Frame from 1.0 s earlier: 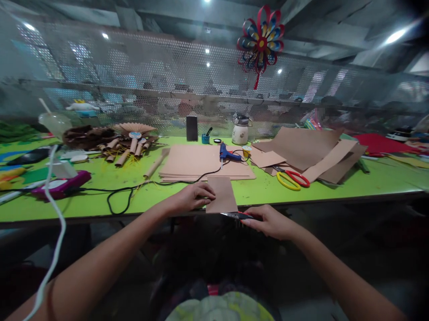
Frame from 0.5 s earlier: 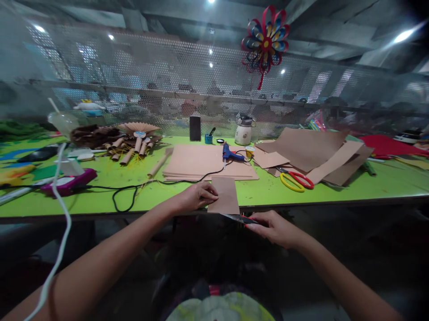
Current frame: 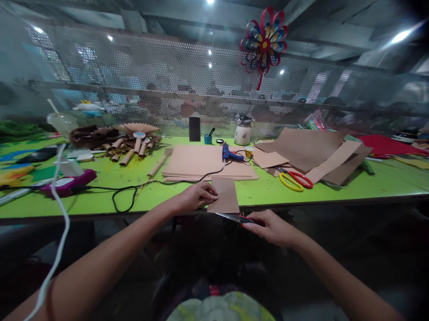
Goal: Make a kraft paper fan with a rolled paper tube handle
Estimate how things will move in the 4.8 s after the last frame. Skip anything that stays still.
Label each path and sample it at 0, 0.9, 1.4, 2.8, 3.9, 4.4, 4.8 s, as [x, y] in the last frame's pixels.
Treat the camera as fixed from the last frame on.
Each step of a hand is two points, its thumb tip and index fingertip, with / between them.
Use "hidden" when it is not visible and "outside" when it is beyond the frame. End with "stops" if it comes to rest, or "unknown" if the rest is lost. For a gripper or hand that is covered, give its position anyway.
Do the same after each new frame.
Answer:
red and black utility knife: [239, 219] [226, 240] [238, 168] [300, 140] [262, 196] [263, 196] [262, 201]
left hand: [215, 202]/[220, 203] [216, 202]/[219, 203] [215, 209]/[218, 200] [219, 205]/[224, 194] [211, 182]/[213, 188] stops
right hand: [244, 224]/[243, 229] [244, 248]/[240, 249] [235, 181]/[237, 180] [292, 150]/[294, 150] [271, 206]/[271, 197] stops

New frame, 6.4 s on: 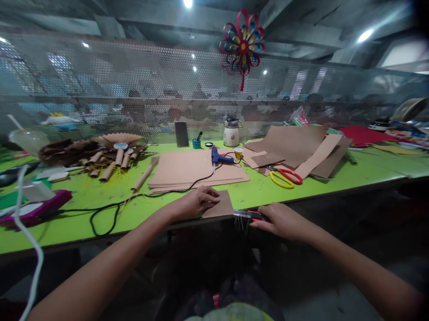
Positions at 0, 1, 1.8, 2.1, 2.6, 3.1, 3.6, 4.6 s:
red and black utility knife: [251, 215] [243, 219] [231, 219] [228, 220] [252, 192] [250, 159] [254, 161] [254, 161]
small kraft paper sheet: [219, 204] [218, 205] [218, 205] [217, 205] [218, 204] [218, 205] [214, 207] [209, 176]
left hand: [216, 205]/[222, 205] [215, 205]/[221, 205] [215, 205]/[222, 204] [214, 205]/[221, 204] [214, 208]/[220, 203] [215, 210]/[218, 191] [206, 199]/[211, 178] [205, 164]/[207, 168]
right hand: [253, 224]/[263, 222] [244, 228]/[256, 227] [231, 228]/[242, 227] [231, 230]/[243, 228] [254, 201]/[262, 206] [250, 156]/[251, 154] [217, 192]/[211, 181] [215, 168]/[223, 176]

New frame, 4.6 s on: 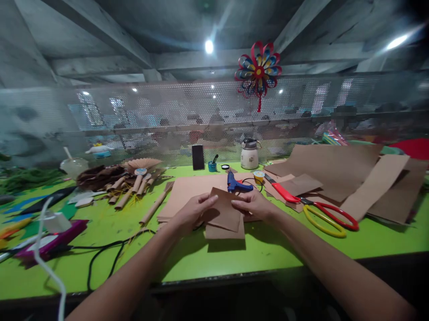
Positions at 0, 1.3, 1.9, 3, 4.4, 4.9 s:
small kraft paper sheet: [225, 213] [222, 221] [225, 228] [225, 230] stops
left hand: [219, 200]/[222, 202] [218, 208]/[218, 213] [222, 211]/[225, 207] [222, 210]/[222, 207] [226, 214]/[221, 225] [224, 212]/[217, 224]
right hand: [231, 204]/[242, 213] [228, 205]/[231, 213] [228, 210]/[228, 209] [232, 212]/[228, 210] [226, 212]/[230, 217] [229, 205]/[235, 209]

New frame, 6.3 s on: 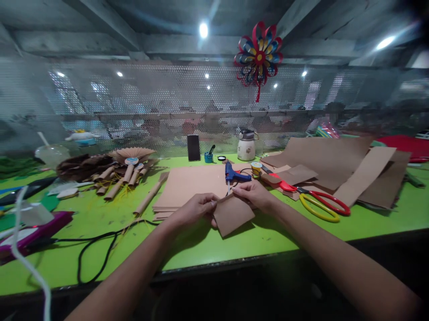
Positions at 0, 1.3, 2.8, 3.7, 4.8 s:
small kraft paper sheet: [233, 215] [233, 220] [229, 224] [234, 231] [233, 230]
left hand: [225, 204]/[223, 209] [223, 205]/[217, 212] [217, 237]/[225, 240] [223, 241]/[223, 243] [222, 240]/[222, 242]
right hand: [233, 190]/[238, 199] [231, 200]/[238, 207] [245, 235]/[241, 238] [246, 240]/[246, 243] [246, 242]/[248, 240]

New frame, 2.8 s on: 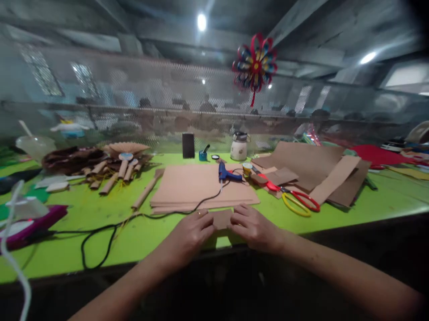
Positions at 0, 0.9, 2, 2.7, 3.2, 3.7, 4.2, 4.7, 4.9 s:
left hand: [211, 229]/[218, 232] [216, 233]/[215, 235] [215, 232]/[214, 235] [220, 240]/[212, 238] [220, 238]/[214, 238] [218, 236]/[213, 239] stops
right hand: [234, 228]/[232, 231] [235, 233]/[235, 235] stops

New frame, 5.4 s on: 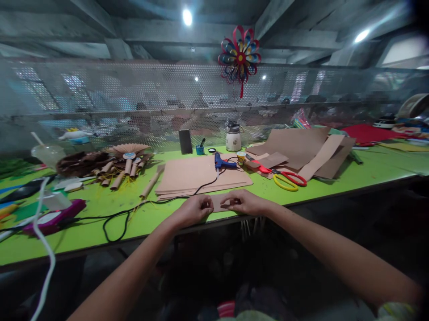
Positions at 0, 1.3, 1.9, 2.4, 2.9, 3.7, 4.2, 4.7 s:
small kraft paper sheet: [219, 203] [217, 204] [217, 204] [217, 204] [216, 203] [218, 211] [217, 216] [217, 216]
left hand: [211, 209]/[212, 211] [202, 220]/[213, 218] [201, 224]/[210, 217] [199, 226]/[210, 216] [205, 216]/[210, 216] [210, 202]/[211, 205] [210, 206]/[212, 207] [207, 205]/[208, 210]
right hand: [229, 208]/[222, 205] [248, 208]/[229, 206] [249, 216]/[227, 209] [250, 214]/[231, 210] [228, 213]/[226, 215] [223, 197]/[224, 201] [220, 204]/[220, 206] [225, 203]/[225, 207]

